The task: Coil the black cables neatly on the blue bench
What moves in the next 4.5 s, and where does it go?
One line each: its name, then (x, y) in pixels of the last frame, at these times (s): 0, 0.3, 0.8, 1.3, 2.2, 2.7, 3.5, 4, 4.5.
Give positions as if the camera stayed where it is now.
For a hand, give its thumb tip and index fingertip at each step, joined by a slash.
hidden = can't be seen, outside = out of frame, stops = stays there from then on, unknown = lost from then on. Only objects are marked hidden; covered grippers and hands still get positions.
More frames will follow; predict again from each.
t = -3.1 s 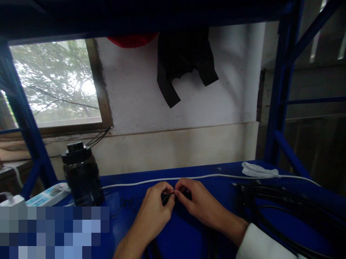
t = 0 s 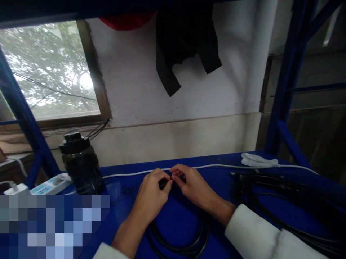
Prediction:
right hand: (174, 176)/(169, 173) (174, 176)/(171, 176) (174, 176)/(172, 177) (173, 178)/(169, 179) (173, 178)/(168, 176) (172, 179)/(170, 180) (174, 175)/(173, 180) (174, 176)/(173, 179) (171, 178)/(170, 181)

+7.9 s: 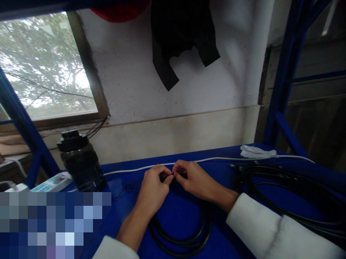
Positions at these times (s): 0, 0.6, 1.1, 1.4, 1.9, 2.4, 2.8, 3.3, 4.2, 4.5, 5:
left hand: (171, 176)/(174, 177) (171, 176)/(175, 177) (171, 175)/(175, 176) (171, 175)/(175, 177) (170, 175)/(173, 175) (169, 175)/(172, 174) (168, 175)/(171, 174) (167, 172)/(171, 171) (170, 173)/(175, 172) (174, 174)/(178, 174) (170, 171)/(177, 176)

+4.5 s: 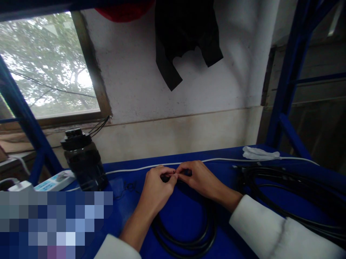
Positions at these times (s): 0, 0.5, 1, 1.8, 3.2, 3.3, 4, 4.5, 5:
left hand: (176, 174)/(180, 174) (172, 171)/(179, 176) (171, 171)/(176, 175) (172, 172)/(173, 175) (173, 177)/(178, 176) (172, 177)/(178, 176) (174, 174)/(177, 174) stops

